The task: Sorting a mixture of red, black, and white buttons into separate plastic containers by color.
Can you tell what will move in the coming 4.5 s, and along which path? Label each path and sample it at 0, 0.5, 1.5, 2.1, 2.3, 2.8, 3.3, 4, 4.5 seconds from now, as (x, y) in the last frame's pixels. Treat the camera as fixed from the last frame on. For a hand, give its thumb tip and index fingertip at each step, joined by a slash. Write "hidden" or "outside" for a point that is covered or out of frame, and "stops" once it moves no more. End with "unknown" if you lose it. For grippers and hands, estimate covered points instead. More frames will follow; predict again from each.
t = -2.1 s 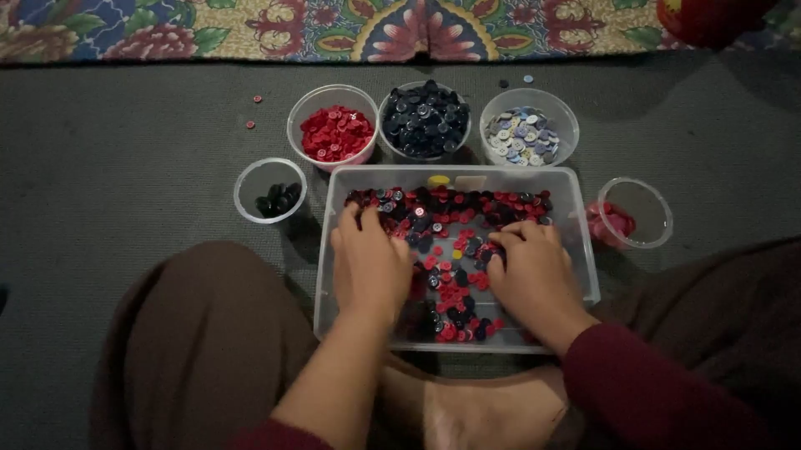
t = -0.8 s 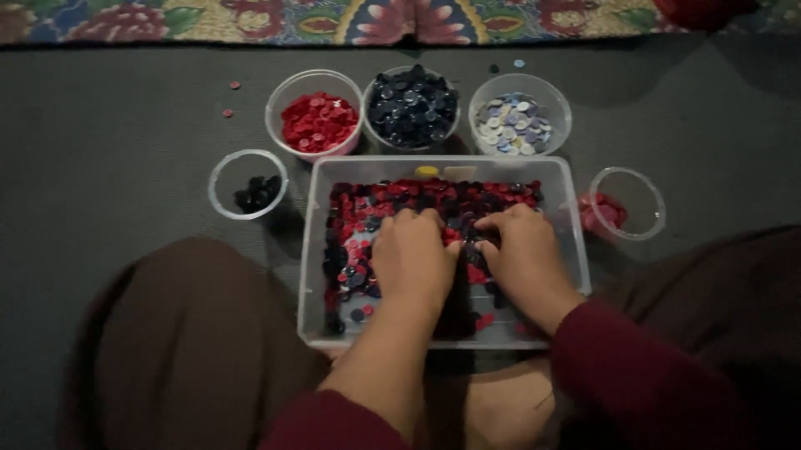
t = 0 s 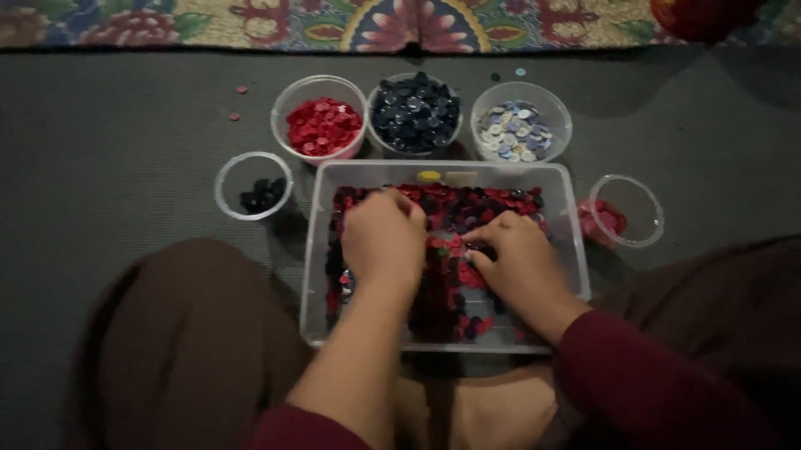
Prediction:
small black button: hidden hidden (406, 256) (360, 199) (345, 179) (304, 128) hidden hidden hidden
left hand: (409, 214)/(410, 220) (410, 205)/(404, 189) (405, 263)/(404, 259) (380, 249)/(380, 250) (329, 174)/(341, 178) (407, 295)/(375, 248) (345, 149)/(312, 132) (340, 130)/(306, 120) (332, 132)/(308, 126)
right hand: (470, 257)/(468, 244) (459, 260)/(446, 245) (421, 233)/(432, 234) (465, 244)/(456, 226) (479, 272)/(467, 247) (488, 293)/(484, 258) (481, 279)/(476, 254) (490, 257)/(474, 242) (493, 261)/(477, 246)

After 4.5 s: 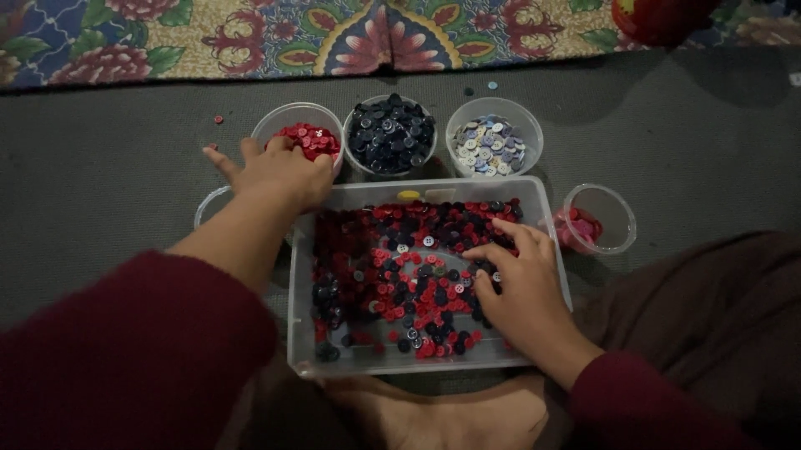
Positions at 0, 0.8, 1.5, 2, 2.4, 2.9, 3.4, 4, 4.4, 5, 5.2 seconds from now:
left hand: (315, 156)/(292, 151) (412, 283)/(366, 242) (387, 288)/(375, 291) (387, 289)/(377, 289) (388, 290)/(380, 291) (446, 308)/(437, 287) (462, 330)/(450, 309) (373, 220)/(363, 215) (388, 273)/(346, 246) (453, 305)/(411, 288) (436, 247)/(415, 211)
right hand: (483, 275)/(465, 261) (424, 289)/(427, 236) (487, 288)/(476, 271) (458, 268)/(453, 253) (469, 259)/(470, 246) (447, 307)/(449, 283) (461, 316)/(458, 302) (485, 311)/(469, 294) (479, 325)/(477, 280) (450, 322)/(446, 329) (456, 268)/(468, 230)

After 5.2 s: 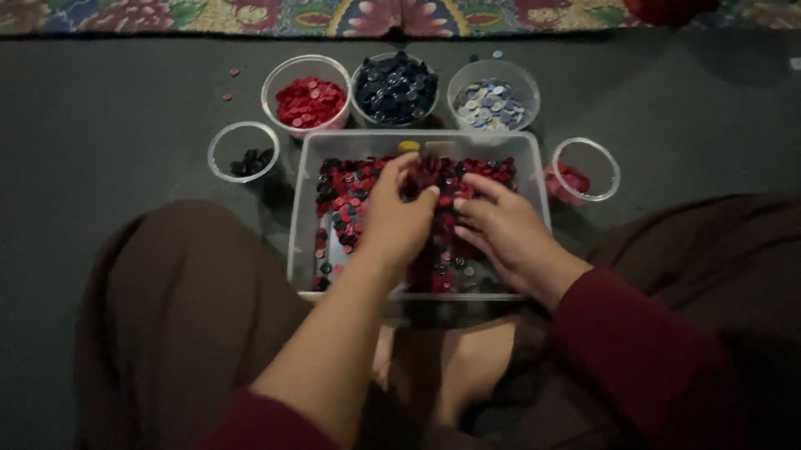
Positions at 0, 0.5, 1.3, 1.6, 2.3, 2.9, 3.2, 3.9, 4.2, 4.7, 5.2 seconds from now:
left hand: (438, 185)/(421, 155) (427, 252)/(425, 240) (365, 211)/(359, 209) (379, 216)/(380, 211) (365, 215)/(361, 211) (376, 217)/(377, 215) (379, 219)/(378, 216) (327, 118)/(340, 120) (364, 182)/(355, 172) (405, 238)/(374, 205) (411, 269)/(408, 247)
right hand: (455, 202)/(468, 176) (477, 252)/(468, 230) (481, 250)/(468, 236) (483, 251)/(472, 236) (446, 255)/(437, 241) (416, 236)/(411, 231) (430, 228)/(429, 198) (438, 247)/(436, 229) (439, 240)/(433, 224) (382, 143)/(383, 112) (451, 274)/(446, 249)

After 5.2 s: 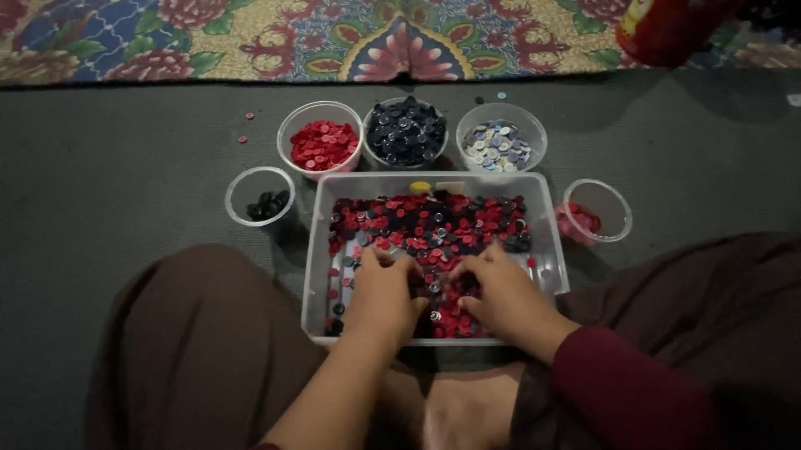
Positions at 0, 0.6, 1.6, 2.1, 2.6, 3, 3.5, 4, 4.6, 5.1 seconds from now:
left hand: (422, 302)/(419, 280) (404, 272)/(397, 260) (412, 274)/(381, 230) (413, 271)/(373, 249) (432, 247)/(421, 220) (415, 243)/(418, 246) (382, 222)/(393, 231) (381, 207)/(365, 196) (406, 271)/(389, 246) (416, 270)/(395, 275)
right hand: (462, 306)/(457, 281) (492, 278)/(483, 260) (430, 277)/(421, 229) (471, 279)/(493, 288) (488, 253)/(487, 237) (461, 245)/(458, 221) (455, 239)/(458, 235) (469, 241)/(461, 238) (405, 197)/(410, 199) (495, 264)/(490, 266)

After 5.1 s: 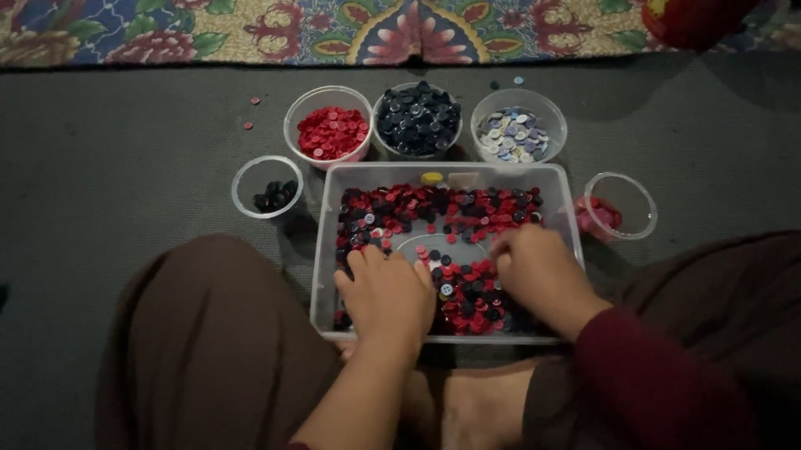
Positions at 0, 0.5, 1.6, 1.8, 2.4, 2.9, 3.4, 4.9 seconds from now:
left hand: (420, 266)/(398, 271) (419, 264)/(402, 265) (411, 237)/(366, 203) (421, 239)/(402, 210) (415, 233)/(399, 234) (428, 220)/(403, 200) (403, 214)/(403, 202) (418, 221)/(410, 208)
right hand: (503, 260)/(497, 261) (441, 223)/(449, 199) (454, 255)/(470, 206) (439, 283)/(423, 239) (486, 245)/(482, 233) (486, 246)/(480, 239) (486, 247)/(480, 237) (472, 259)/(462, 245)

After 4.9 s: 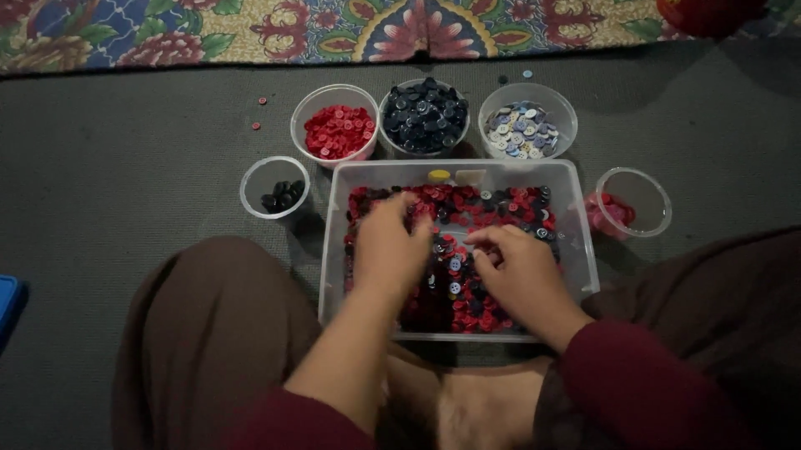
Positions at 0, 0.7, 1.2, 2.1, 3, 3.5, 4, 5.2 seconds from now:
left hand: (422, 220)/(415, 206) (423, 250)/(413, 247) (434, 243)/(389, 216) (409, 220)/(418, 218) (406, 224)/(405, 217) (396, 231)/(402, 232) (366, 176)/(368, 172) (386, 218)/(385, 220)
right hand: (478, 258)/(468, 244) (463, 265)/(467, 221) (489, 259)/(481, 237) (485, 244)/(472, 225) (448, 227)/(432, 208) (473, 248)/(459, 236) (511, 255)/(509, 220) (498, 256)/(498, 220)

